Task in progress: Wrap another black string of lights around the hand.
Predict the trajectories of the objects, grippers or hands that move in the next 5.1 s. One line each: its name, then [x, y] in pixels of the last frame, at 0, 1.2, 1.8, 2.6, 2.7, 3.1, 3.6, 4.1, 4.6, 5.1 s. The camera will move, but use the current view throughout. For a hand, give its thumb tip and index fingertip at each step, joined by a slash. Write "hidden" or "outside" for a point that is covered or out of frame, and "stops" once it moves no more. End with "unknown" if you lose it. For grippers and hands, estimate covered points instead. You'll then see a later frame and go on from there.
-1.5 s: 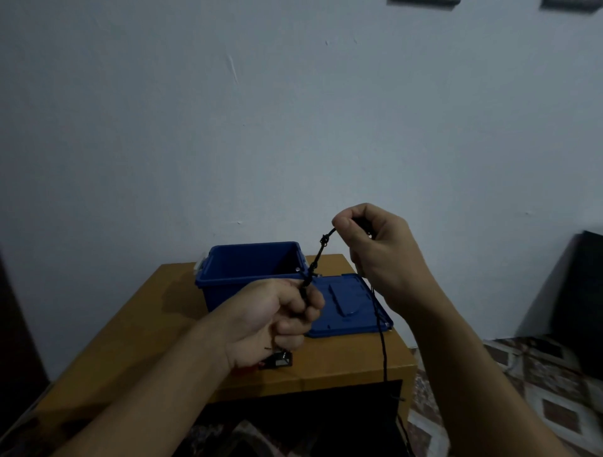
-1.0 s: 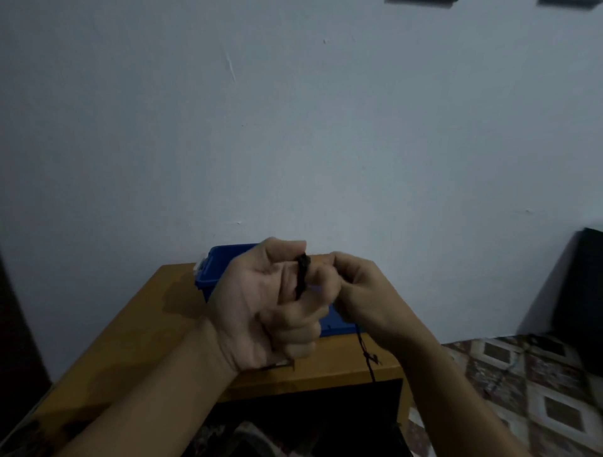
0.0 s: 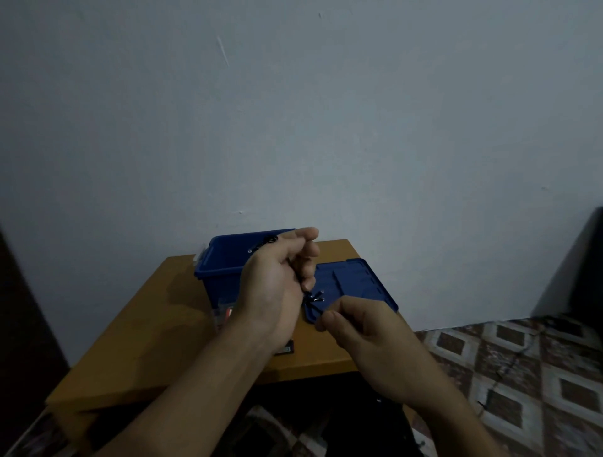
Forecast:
black string of lights: [308, 299] [339, 310] [351, 308] [330, 288] [333, 287] [320, 267] [310, 278] [309, 284] [308, 258] [346, 299]
left hand: [300, 242]/[320, 236] [360, 272]/[355, 334] [363, 260]/[323, 321] [342, 252]/[358, 267] [339, 246]/[360, 250] [331, 249]/[350, 237] [315, 250]/[330, 241] [303, 234]/[326, 246] [321, 255]/[333, 280] [351, 250]/[335, 324]
right hand: [324, 311]/[317, 333] [364, 283]/[372, 314] [363, 286]/[361, 308] [347, 303]/[332, 312] [342, 310]/[333, 327] [338, 320]/[326, 333] [334, 316]/[329, 337] [345, 299]/[373, 337] [363, 287]/[391, 321] [384, 281]/[375, 299]

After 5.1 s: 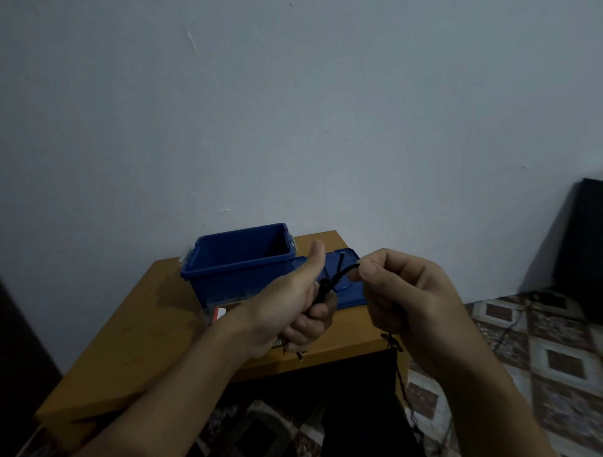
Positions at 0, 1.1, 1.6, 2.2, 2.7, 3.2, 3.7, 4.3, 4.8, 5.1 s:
black string of lights: [324, 288] [314, 274] [306, 268] [289, 261] [294, 272] [311, 301] [324, 306] [297, 265] [309, 283] [312, 275]
left hand: [327, 239]/[315, 313] [311, 263]/[337, 242] [293, 220]/[330, 225] [265, 203]/[306, 210] [278, 213]/[319, 228] [318, 228]/[350, 317] [348, 245]/[317, 328] [322, 243]/[303, 288] [307, 229]/[368, 264] [300, 216]/[368, 244]
right hand: [359, 267]/[352, 285] [332, 301]/[326, 318] [325, 313]/[322, 319] [322, 309]/[332, 331] [337, 276]/[368, 311] [353, 272]/[346, 285] [351, 276]/[338, 280] [340, 289]/[332, 306] [335, 299]/[334, 307] [329, 311]/[326, 324]

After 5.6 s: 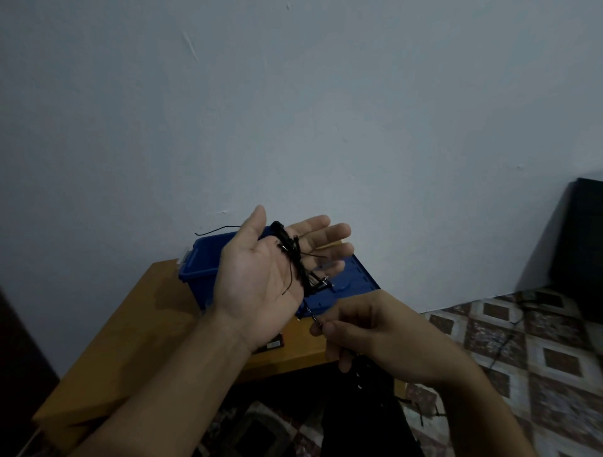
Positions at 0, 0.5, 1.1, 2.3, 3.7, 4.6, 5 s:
black string of lights: [298, 264] [299, 264] [314, 288] [312, 303] [306, 267] [287, 271] [299, 274]
left hand: [267, 206]/[331, 221] [267, 202]/[308, 214] [305, 228]/[355, 286] [339, 277]/[308, 333] [299, 220]/[339, 223] [260, 209]/[303, 219] [282, 221]/[317, 230]
right hand: [325, 320]/[320, 336] [331, 296]/[352, 332] [353, 289]/[348, 298] [346, 277]/[345, 275] [330, 315]/[316, 327] [329, 314]/[353, 338] [351, 288]/[361, 317]

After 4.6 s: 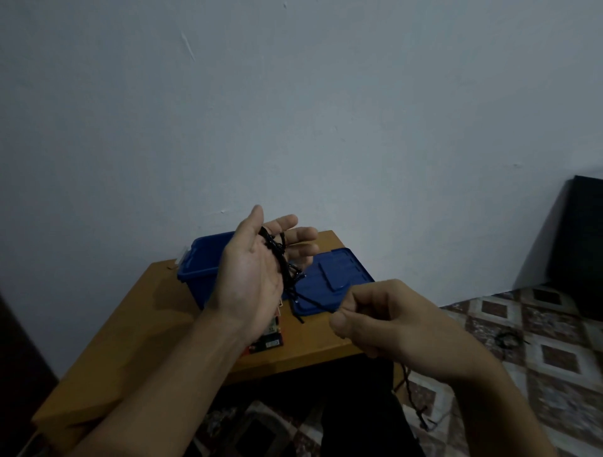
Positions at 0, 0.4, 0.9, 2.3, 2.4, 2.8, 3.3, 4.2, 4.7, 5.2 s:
black string of lights: [285, 269] [297, 273] [325, 305] [309, 300] [313, 295] [303, 266] [299, 260] [294, 255] [307, 282] [319, 304]
left hand: [258, 208]/[301, 218] [280, 220]/[316, 228] [327, 232]/[351, 333] [329, 245]/[359, 323] [317, 228]/[375, 294] [292, 216]/[352, 228] [268, 202]/[324, 215] [268, 200]/[307, 205] [301, 221]/[344, 267] [332, 232]/[351, 342]
right hand: [328, 313]/[352, 337] [350, 286]/[360, 315] [361, 264]/[357, 283] [342, 288]/[331, 311] [339, 292]/[328, 313] [330, 314]/[322, 325] [326, 313]/[327, 336] [347, 277]/[381, 310] [358, 269]/[377, 298] [365, 259]/[360, 281]

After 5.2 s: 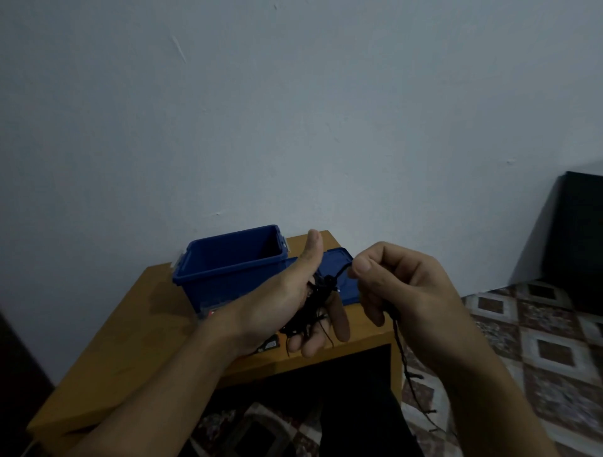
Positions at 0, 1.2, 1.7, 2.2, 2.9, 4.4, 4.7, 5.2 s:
black string of lights: [312, 304] [298, 274] [282, 256] [275, 251] [289, 259] [305, 297] [311, 291] [309, 265]
left hand: [323, 232]/[345, 341] [275, 200]/[347, 250] [238, 195]/[301, 218] [244, 196]/[291, 199] [267, 205]/[293, 210] [315, 225]/[304, 318] [308, 217]/[342, 291] [281, 197]/[357, 227]
right hand: [356, 258]/[352, 281] [327, 280]/[324, 276] [325, 294]/[323, 308] [323, 298]/[317, 308] [326, 288]/[352, 312] [341, 272]/[332, 282] [345, 270]/[324, 273] [330, 298]/[320, 305]

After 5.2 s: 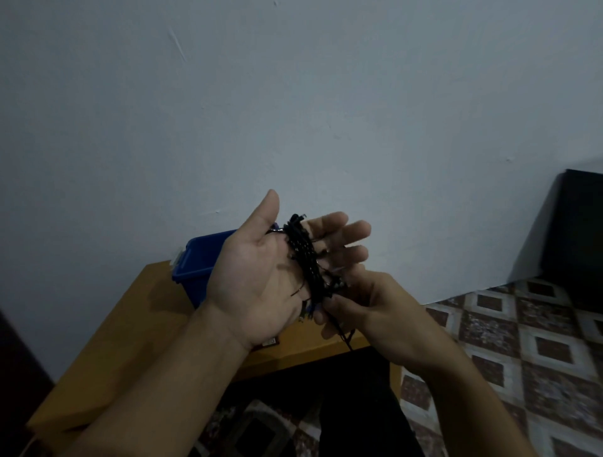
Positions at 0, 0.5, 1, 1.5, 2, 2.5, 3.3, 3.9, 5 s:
black string of lights: [308, 262] [295, 245] [295, 257] [303, 280] [309, 310] [303, 305] [291, 274] [304, 264] [286, 246]
left hand: [280, 193]/[356, 224] [259, 186]/[317, 200] [267, 196]/[282, 199] [294, 228]/[309, 263] [323, 239]/[337, 332] [316, 235]/[297, 329] [274, 206]/[332, 272] [300, 216]/[352, 215] [236, 189]/[307, 198]
right hand: [329, 295]/[319, 302] [321, 306]/[332, 322] [328, 293]/[337, 316] [341, 267]/[379, 301] [347, 276]/[350, 297] [340, 270]/[337, 289] [334, 287]/[325, 292] [328, 302]/[323, 311] [321, 295]/[317, 312]

